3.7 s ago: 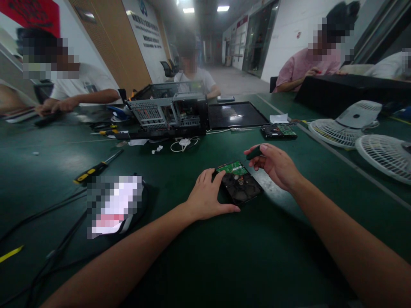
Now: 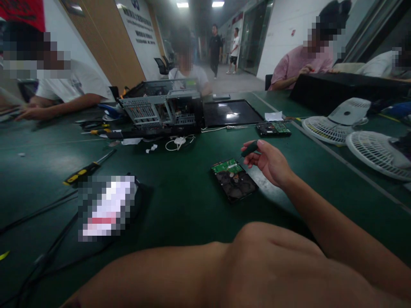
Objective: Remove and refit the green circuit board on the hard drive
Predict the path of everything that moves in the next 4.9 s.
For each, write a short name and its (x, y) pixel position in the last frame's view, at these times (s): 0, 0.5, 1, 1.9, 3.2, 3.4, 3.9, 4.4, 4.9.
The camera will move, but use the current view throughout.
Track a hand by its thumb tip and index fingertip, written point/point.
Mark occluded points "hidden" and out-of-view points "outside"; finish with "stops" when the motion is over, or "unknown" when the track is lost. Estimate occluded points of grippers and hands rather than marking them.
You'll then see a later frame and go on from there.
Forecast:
right hand: (258, 141)/(247, 145) (257, 141)/(248, 145) (258, 140)/(246, 145) (256, 141)/(247, 147) (252, 143)/(246, 150) (252, 143)/(245, 146) (253, 142)/(245, 149) (251, 143)/(245, 148) (250, 144)/(243, 146)

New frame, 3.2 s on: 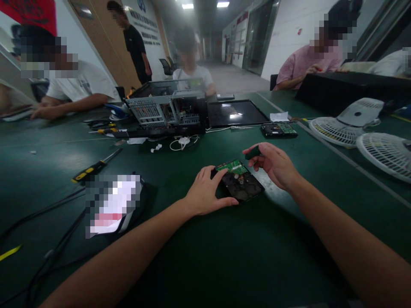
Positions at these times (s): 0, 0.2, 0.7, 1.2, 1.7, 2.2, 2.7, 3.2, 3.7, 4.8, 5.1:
green-handled screwdriver: (252, 154) (252, 154) (252, 154) (250, 153) (251, 153) (256, 151) (258, 151) (258, 151) (272, 146) (294, 146) (294, 146)
right hand: (259, 144)/(252, 151) (259, 144)/(251, 147) (260, 143)/(251, 150) (258, 144)/(251, 149) (257, 145)/(249, 147) (253, 150)/(251, 148) (254, 150)/(252, 148) (253, 150)/(251, 148) (262, 149)/(264, 147) (291, 147)/(295, 144) (290, 147)/(295, 147)

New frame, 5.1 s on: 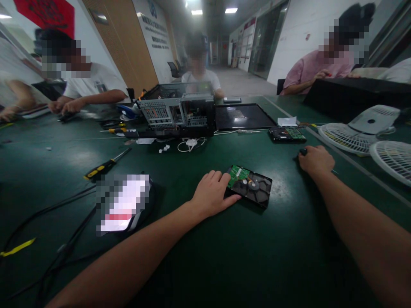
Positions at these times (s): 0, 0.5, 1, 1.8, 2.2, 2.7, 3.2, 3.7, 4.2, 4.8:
green-handled screwdriver: (303, 152) (290, 153) (258, 174) (257, 174) (287, 152) (275, 149) (264, 153) (261, 155) stops
left hand: (241, 196)/(230, 181) (240, 197)/(231, 186) (240, 197)/(238, 177) stops
right hand: (300, 153)/(304, 153) (280, 154)/(281, 155) (255, 176)/(250, 175) (254, 175)/(251, 173) (275, 148)/(273, 149) (267, 150)/(272, 143) (260, 159)/(266, 138) (258, 162)/(263, 140) (258, 162)/(261, 140) (259, 160)/(265, 141)

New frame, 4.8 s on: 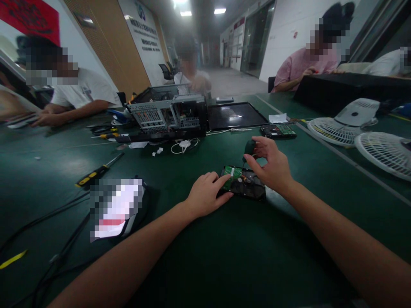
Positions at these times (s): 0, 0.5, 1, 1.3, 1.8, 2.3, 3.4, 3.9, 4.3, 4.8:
right hand: (248, 157)/(252, 138) (250, 155)/(254, 139) (249, 155)/(257, 141) (249, 156)/(256, 140) (251, 154)/(258, 141) (252, 155)/(256, 144) stops

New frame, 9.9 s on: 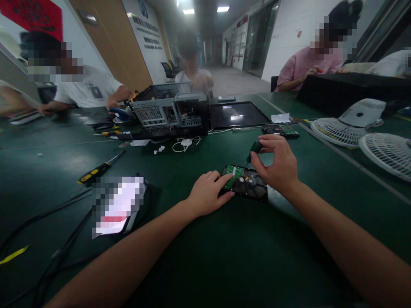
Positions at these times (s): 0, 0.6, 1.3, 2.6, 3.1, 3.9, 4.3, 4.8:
left hand: (234, 193)/(232, 175) (234, 193)/(232, 175) (230, 184)/(228, 173) stops

